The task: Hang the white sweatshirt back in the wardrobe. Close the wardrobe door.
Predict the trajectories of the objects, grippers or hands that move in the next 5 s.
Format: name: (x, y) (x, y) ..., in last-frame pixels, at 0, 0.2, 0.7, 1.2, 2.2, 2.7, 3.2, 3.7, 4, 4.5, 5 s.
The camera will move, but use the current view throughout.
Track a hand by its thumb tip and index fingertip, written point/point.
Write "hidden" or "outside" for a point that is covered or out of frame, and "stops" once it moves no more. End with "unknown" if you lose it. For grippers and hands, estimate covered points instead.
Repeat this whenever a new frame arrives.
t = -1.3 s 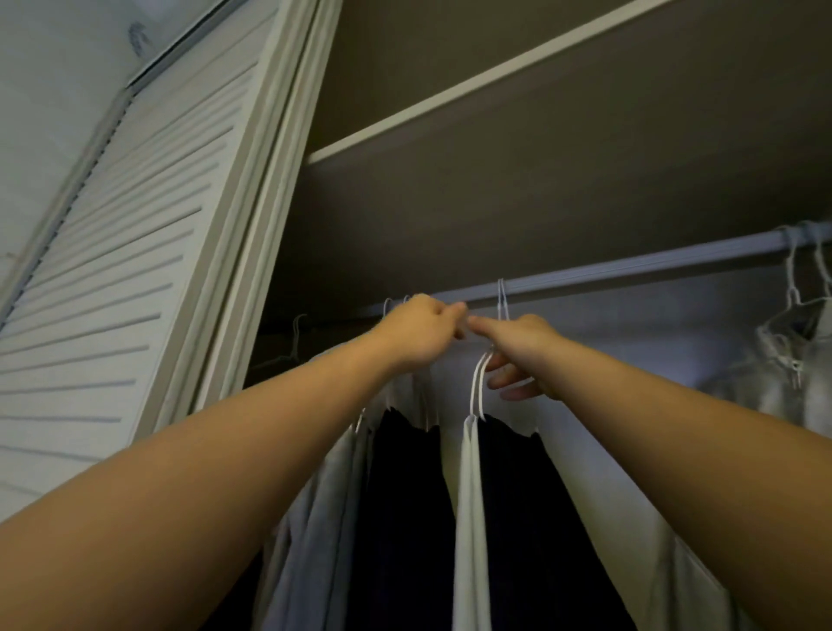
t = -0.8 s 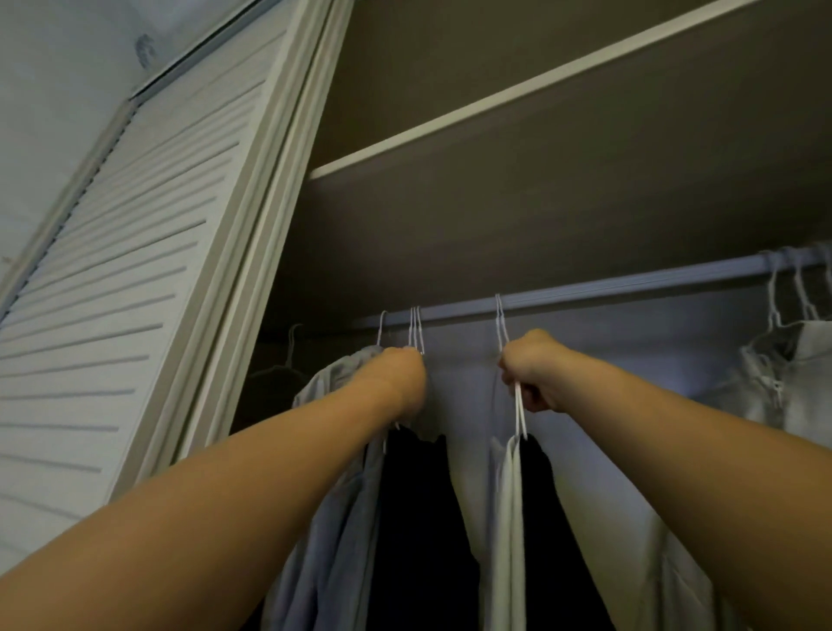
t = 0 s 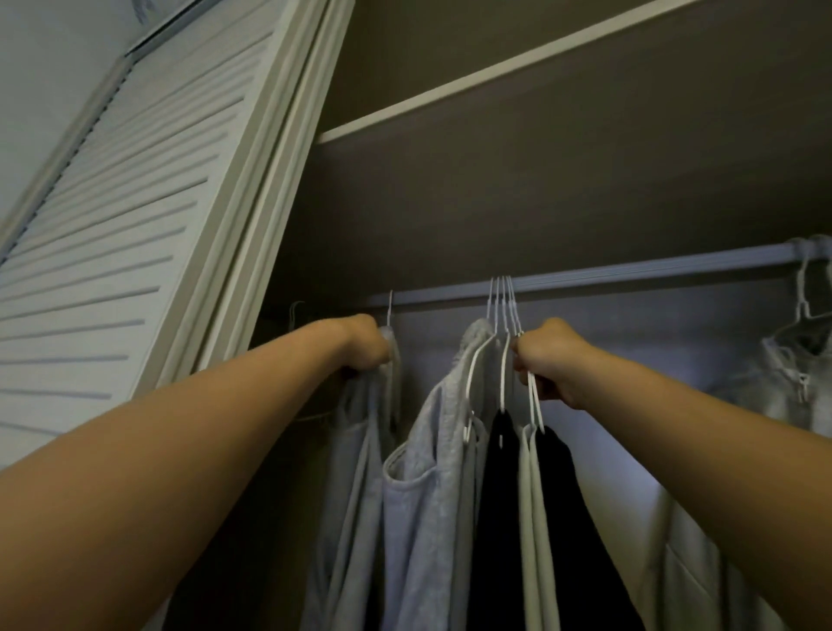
white louvered sliding wardrobe door: (98, 280) (98, 280) (98, 280) (98, 280) (98, 280) (97, 342) (114, 359) (171, 369) (218, 372) (352, 384) (499, 426)
grey sweatpants on hanger: (435, 488) (435, 488) (416, 494) (414, 487) (414, 487) (414, 487) (414, 487) hidden hidden hidden hidden
grey sweatpants on hanger: (354, 481) (376, 481) (365, 501) (362, 473) (362, 473) (362, 473) (362, 473) hidden hidden hidden hidden
white and black garments on hangers: (562, 527) (572, 523) (521, 525) (524, 561) (524, 561) (524, 561) (524, 561) (524, 561) hidden hidden hidden
left hand: (389, 352)/(370, 350) (403, 349)/(396, 360) (442, 355)/(446, 372) (416, 300)/(407, 288) outside outside outside (55, 502)/(63, 414) (125, 533)/(121, 424) (374, 627)/(307, 452) outside/(593, 493)
right hand: (523, 356)/(511, 353) (525, 359)/(515, 357) (500, 359)/(491, 362) (522, 293)/(514, 309) outside outside/(29, 432) outside/(49, 439) (55, 598)/(133, 461) outside/(228, 480) outside/(553, 537) unknown

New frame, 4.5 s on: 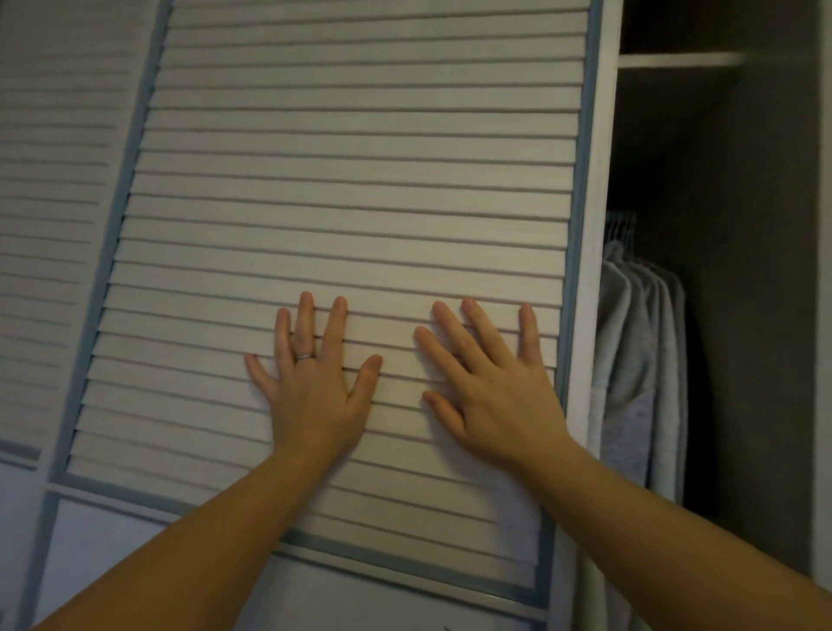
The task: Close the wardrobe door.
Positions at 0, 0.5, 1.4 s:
white louvered sliding wardrobe door: (338, 273) (415, 299) (455, 302)
left hand: (371, 355)/(337, 303) (483, 374)/(443, 316) (540, 391)/(494, 322)
right hand: (430, 389)/(429, 329) (559, 405)/(555, 341) (605, 419)/(606, 349)

